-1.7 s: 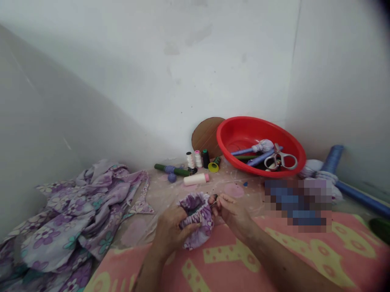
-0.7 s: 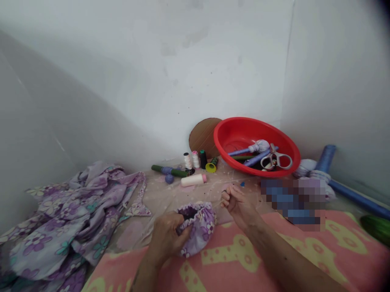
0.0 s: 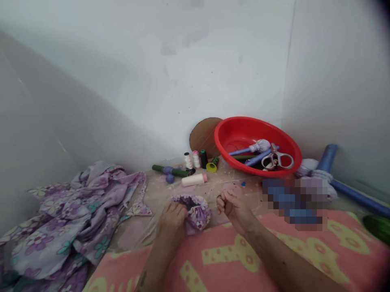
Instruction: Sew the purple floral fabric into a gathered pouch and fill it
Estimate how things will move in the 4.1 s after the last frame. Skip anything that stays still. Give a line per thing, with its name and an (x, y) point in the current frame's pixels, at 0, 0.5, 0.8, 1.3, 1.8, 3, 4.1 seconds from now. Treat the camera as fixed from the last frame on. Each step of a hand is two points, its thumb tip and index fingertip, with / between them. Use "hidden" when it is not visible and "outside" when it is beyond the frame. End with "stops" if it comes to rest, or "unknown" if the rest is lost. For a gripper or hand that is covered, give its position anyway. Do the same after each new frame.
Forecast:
purple floral gathered fabric pouch: (193, 212) (187, 216) (186, 217) (185, 218) (184, 221) (191, 223) (195, 213)
small dark thimble ring: (219, 197) (214, 205) (217, 202) (210, 215) hidden hidden (217, 208)
left hand: (185, 217)/(190, 217) (202, 224)/(199, 230) (200, 229)/(198, 234) (202, 224)/(199, 227) (198, 215)/(200, 229) (207, 236)/(202, 235) (195, 227)/(196, 232)
right hand: (224, 193)/(226, 200) (218, 199)/(221, 208) (221, 196)/(223, 203) (215, 206)/(219, 215) (204, 228)/(209, 237) (210, 219)/(216, 232) (224, 204)/(226, 217)

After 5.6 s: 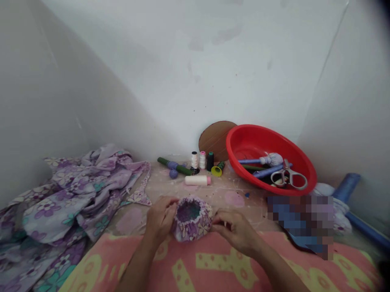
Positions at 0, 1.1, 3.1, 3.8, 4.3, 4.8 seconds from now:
purple floral gathered fabric pouch: (193, 219) (191, 218) (212, 196) (226, 189) (177, 164) (177, 163)
left hand: (174, 206)/(180, 204) (176, 202)/(178, 203) (187, 178)/(186, 174) unknown
right hand: (213, 228)/(213, 232) (245, 196)/(242, 189) (212, 190)/(210, 190) (222, 201)/(225, 204) (207, 199)/(203, 200) (179, 219)/(178, 219)

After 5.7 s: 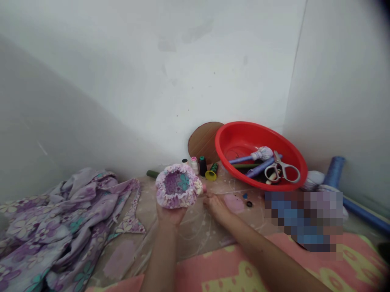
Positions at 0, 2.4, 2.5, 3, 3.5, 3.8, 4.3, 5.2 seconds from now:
purple floral gathered fabric pouch: (177, 186) (179, 191) (175, 189) (170, 188) (177, 189) (190, 193) (195, 196) (206, 198)
left hand: (162, 185)/(171, 174) (169, 186)/(174, 177) (162, 187)/(167, 178) (157, 188)/(162, 179) (165, 187)/(170, 177) (179, 187)/(187, 178) (183, 190)/(190, 181) (192, 191)/(201, 183)
right hand: (207, 203)/(204, 204) (208, 181)/(205, 182) (205, 187)/(202, 187) unknown

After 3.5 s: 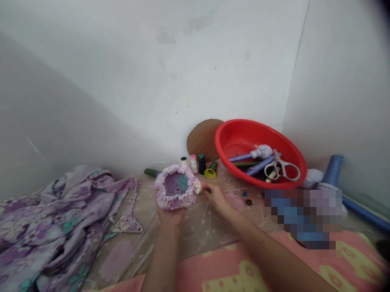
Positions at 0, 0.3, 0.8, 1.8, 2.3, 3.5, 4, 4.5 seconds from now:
purple floral gathered fabric pouch: (177, 187) (190, 192) (195, 194) (206, 197) (212, 201) (213, 201) (211, 202) (218, 203)
left hand: (164, 185)/(169, 175) (179, 186)/(186, 176) (183, 188)/(189, 179) (192, 189)/(201, 181) (199, 190)/(208, 184) (201, 190)/(212, 186) (200, 194)/(208, 189) (207, 194)/(215, 187)
right hand: (205, 193)/(200, 192) (217, 197)/(213, 198) (216, 195)/(213, 194) (232, 188)/(229, 190) (240, 197)/(238, 196) (239, 192)/(237, 192) (220, 192)/(218, 192) (256, 198)/(252, 199)

